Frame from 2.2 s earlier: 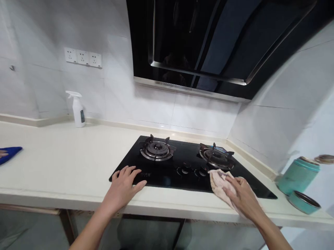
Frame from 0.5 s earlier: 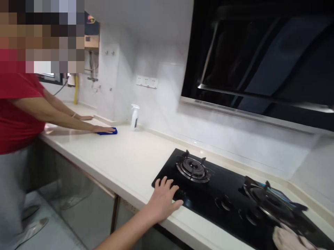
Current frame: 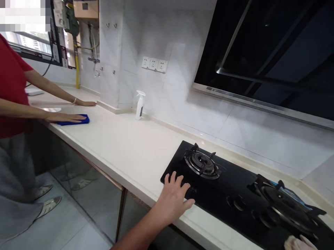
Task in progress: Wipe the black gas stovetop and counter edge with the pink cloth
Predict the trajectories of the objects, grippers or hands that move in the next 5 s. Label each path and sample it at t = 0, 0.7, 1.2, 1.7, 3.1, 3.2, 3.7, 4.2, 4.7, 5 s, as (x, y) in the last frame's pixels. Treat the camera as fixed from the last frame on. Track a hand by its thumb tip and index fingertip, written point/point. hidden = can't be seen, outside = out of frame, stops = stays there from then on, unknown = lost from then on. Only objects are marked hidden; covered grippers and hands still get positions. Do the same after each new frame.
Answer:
pink cloth: hidden (195, 210) outside hidden outside (263, 240) outside outside (188, 202) (175, 217)
left hand: (193, 202)/(190, 188) (193, 191)/(189, 179) (190, 189)/(187, 181) (189, 189)/(186, 180) (189, 189)/(184, 178) (189, 189)/(185, 177) (192, 190)/(187, 180) (192, 188)/(189, 180) (186, 198)/(188, 183) (172, 209)/(175, 181)

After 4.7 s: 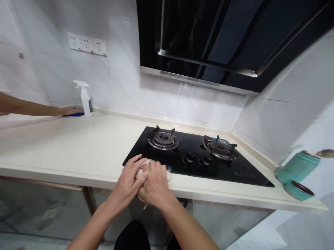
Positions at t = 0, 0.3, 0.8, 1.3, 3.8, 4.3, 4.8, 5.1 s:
pink cloth: (148, 175) (136, 191) (160, 165) (176, 163) (191, 136) (194, 140) (197, 145) (190, 150)
left hand: (143, 172)/(145, 160) (136, 186)/(135, 163) (155, 168)/(157, 155) (183, 163)/(184, 159) (195, 137)/(194, 132) unknown
right hand: (136, 182)/(140, 171) (145, 198)/(142, 171) (230, 177)/(228, 174) (230, 179)/(228, 174) unknown

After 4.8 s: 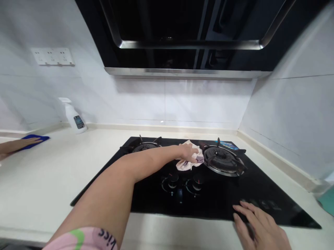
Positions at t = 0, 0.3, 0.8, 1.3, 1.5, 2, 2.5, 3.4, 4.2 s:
pink cloth: (190, 156) (177, 166) (185, 146) (186, 146) (184, 149) (173, 165) (185, 152) (174, 166) (159, 176)
left hand: (198, 164)/(198, 155) (181, 176)/(185, 165) (192, 149)/(194, 144) (193, 150)/(198, 146) (190, 156)/(195, 151) (180, 172)/(185, 167) (198, 154)/(197, 150) (179, 169)/(184, 164) (167, 182)/(169, 174)

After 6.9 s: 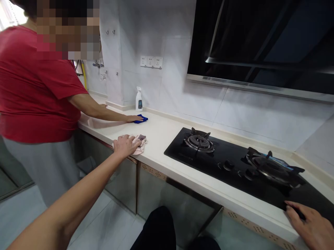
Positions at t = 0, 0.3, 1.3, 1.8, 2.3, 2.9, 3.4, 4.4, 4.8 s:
pink cloth: (133, 144) (163, 162) (265, 221) (244, 201) (282, 186) (231, 150) (237, 158) (267, 180) (316, 234)
left hand: (142, 142)/(136, 138) (167, 160)/(161, 156) (287, 235)/(277, 202) (203, 170)/(207, 162) (187, 162)/(186, 157) (186, 162)/(186, 156) stops
right hand: (290, 209)/(285, 206) (288, 206)/(285, 203) (279, 215)/(279, 201) (248, 208)/(252, 188) (279, 186)/(284, 177) (229, 149)/(232, 146) (243, 159)/(240, 158) (267, 178)/(272, 185) (314, 228)/(315, 239)

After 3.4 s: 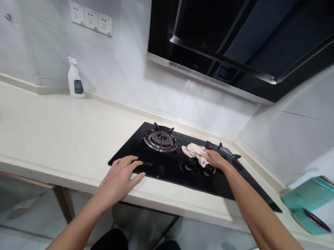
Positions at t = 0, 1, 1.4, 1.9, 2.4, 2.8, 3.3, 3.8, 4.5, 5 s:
pink cloth: (197, 154) (221, 175) (257, 225) (239, 168) (200, 132) (195, 146) (195, 156) (194, 151) (225, 178) outside
right hand: (202, 156)/(200, 154) (221, 173)/(224, 179) (257, 222)/(254, 226) (249, 155)/(243, 159) (199, 127)/(205, 128) (189, 144)/(194, 139) (198, 169)/(193, 154) (197, 159)/(193, 150) (227, 180)/(218, 171) outside/(267, 225)

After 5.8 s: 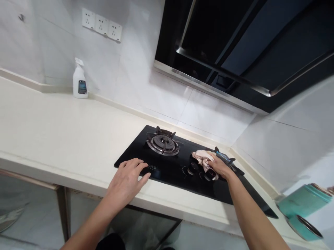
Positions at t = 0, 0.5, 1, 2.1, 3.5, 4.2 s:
pink cloth: (204, 159) (189, 157) (173, 154) (251, 209) (213, 172) hidden

